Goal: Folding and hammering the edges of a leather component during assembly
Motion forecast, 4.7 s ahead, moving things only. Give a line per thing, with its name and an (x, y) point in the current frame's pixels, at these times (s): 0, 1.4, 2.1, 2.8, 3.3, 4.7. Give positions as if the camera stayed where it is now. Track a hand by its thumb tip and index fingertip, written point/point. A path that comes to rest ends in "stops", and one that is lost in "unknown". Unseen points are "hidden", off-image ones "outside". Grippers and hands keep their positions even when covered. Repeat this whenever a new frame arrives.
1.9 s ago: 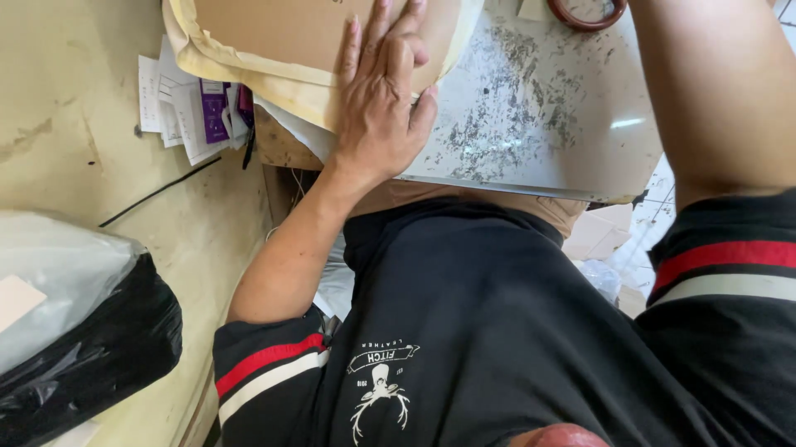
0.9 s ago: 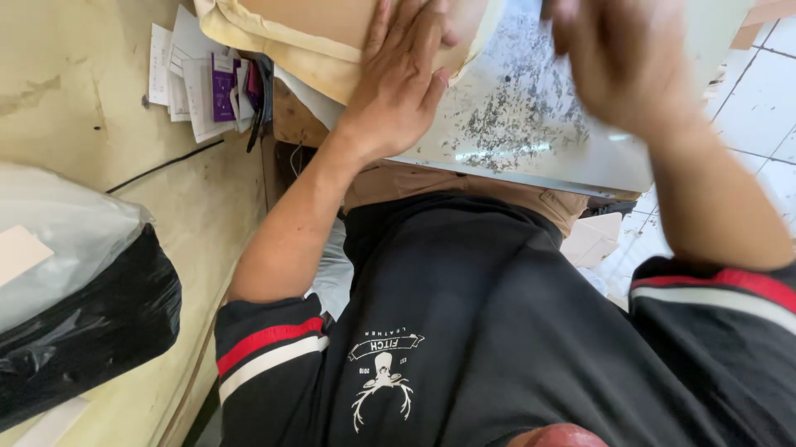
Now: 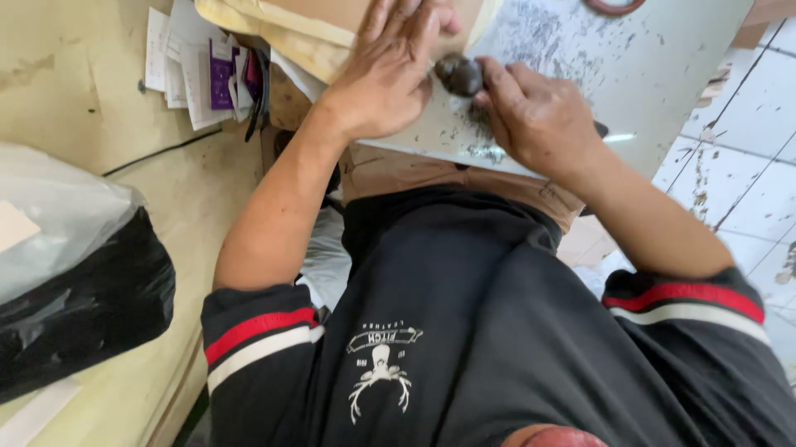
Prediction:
tan and cream leather bag piece: (326, 27) (365, 9) (370, 5) (373, 3) (371, 5) (376, 28)
black-handled hammer: (473, 81) (615, 54) stops
left hand: (414, 84)/(444, 39) (480, 65)/(484, 50) (497, 64)/(497, 51) (498, 65)/(504, 56) (504, 63)/(502, 54) (467, 79)/(465, 70)
right hand: (492, 94)/(488, 57) (487, 74)/(494, 76) (497, 61)/(502, 76) (537, 56)/(512, 46) (509, 59)/(517, 49) (484, 76)/(483, 73)

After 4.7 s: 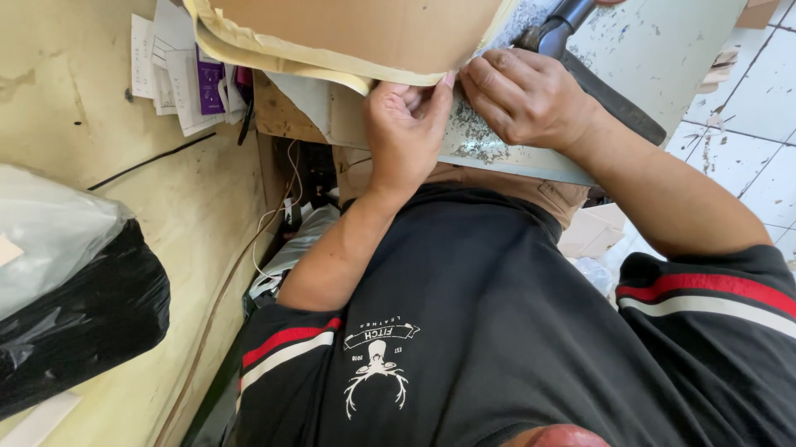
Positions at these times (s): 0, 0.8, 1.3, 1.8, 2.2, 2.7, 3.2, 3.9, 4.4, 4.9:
tan and cream leather bag piece: (354, 31) (350, 39) (350, 39) (350, 42) (353, 37) (340, 14) outside (351, 9) (352, 12) (350, 27)
left hand: (452, 81)/(449, 71) (439, 102)/(461, 77) (447, 110)/(461, 82) (450, 112)/(462, 79) (446, 87)/(460, 69) (449, 53)/(466, 42) (491, 61)/(503, 39) (495, 57)/(505, 35) (495, 54)/(508, 32) (502, 84)/(496, 70)
right hand: (467, 79)/(466, 75) (479, 99)/(469, 79) (487, 96)/(466, 80) (484, 96)/(469, 79) (473, 74)/(472, 69) (474, 64)/(479, 49) (506, 51)/(527, 53) (502, 53)/(507, 60) (500, 76)/(510, 46) (500, 108)/(495, 71)

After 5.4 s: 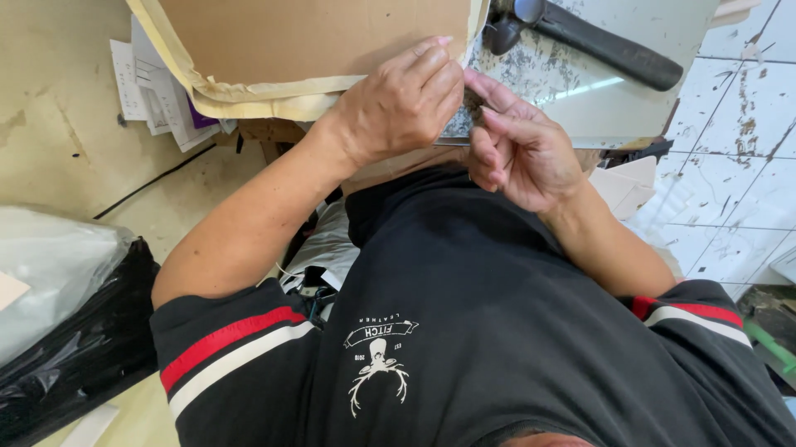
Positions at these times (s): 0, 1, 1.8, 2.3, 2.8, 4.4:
black-handled hammer: (575, 34) (575, 34) (575, 34) (575, 34) (575, 34) (487, 78)
left hand: (456, 82)/(451, 82) (437, 66)/(446, 59) (434, 67)/(440, 44) (435, 69)/(438, 49) (442, 70)/(436, 48) (428, 81)/(426, 24)
right hand: (488, 116)/(461, 73) (477, 124)/(452, 71) (453, 55)/(481, 71) (462, 54)/(463, 64) (477, 53)/(477, 59) (514, 89)/(505, 47)

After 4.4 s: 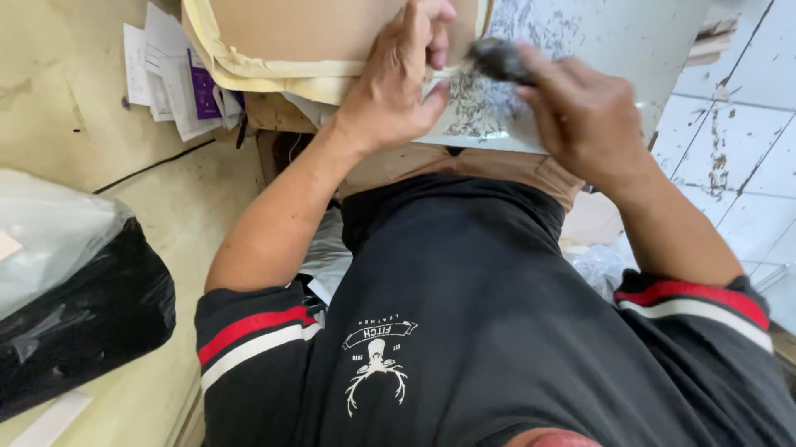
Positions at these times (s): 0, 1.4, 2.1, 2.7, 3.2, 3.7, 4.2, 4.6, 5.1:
tan and cream leather bag piece: (330, 35) (325, 21) (277, 44) (285, 47) (575, 389) (480, 154) (482, 143) (482, 147) (481, 152)
black-handled hammer: (512, 65) hidden (650, 30) stops
left hand: (445, 75)/(452, 15) (409, 91)/(408, 80) (376, 115)/(365, 108) (357, 124)/(350, 118) outside/(430, 428) (424, 78)/(405, 75) (434, 89)/(418, 88) (444, 87)/(445, 59) (450, 90)/(444, 65)
right hand: (528, 87)/(523, 45) outside (401, 89)/(393, 72) (421, 28)/outside (639, 336)/(653, 294) (523, 62)/(535, 15) (466, 70)/(465, 49) (472, 75)/(467, 59) (464, 76)/(449, 67)

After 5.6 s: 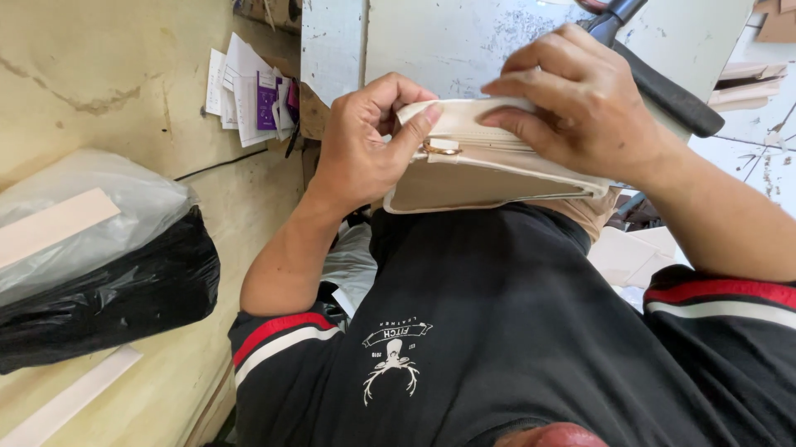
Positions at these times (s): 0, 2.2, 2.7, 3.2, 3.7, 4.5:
tan and cream leather bag piece: (485, 159) (439, 122) (442, 118) (313, 1) (411, 87) (413, 92)
left hand: (440, 108)/(434, 118) outside outside (359, 117)/(383, 78) (433, 152)/(414, 131) (422, 140)/(411, 127)
right hand: (484, 115)/(483, 89) outside unknown

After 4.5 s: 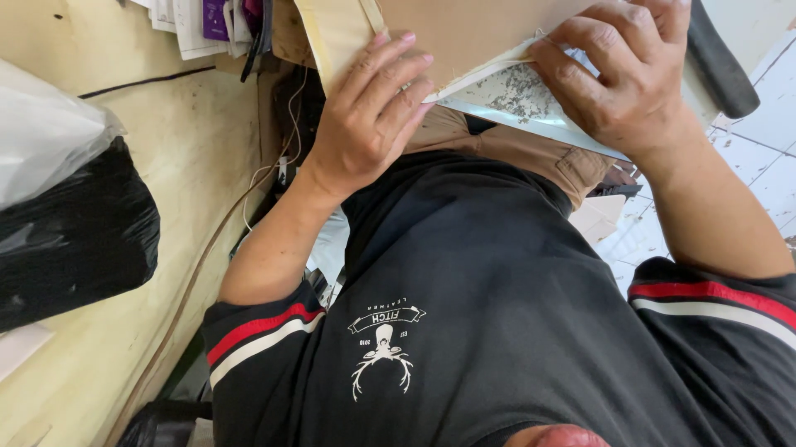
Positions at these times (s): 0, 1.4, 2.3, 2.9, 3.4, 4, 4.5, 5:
tan and cream leather bag piece: (442, 31) outside outside outside outside outside outside outside
left hand: (437, 95)/(432, 78) (494, 3)/outside outside outside outside outside outside (458, 10)/outside
right hand: (538, 32)/(542, 46) outside/(559, 9) outside outside outside outside outside (556, 15)/outside

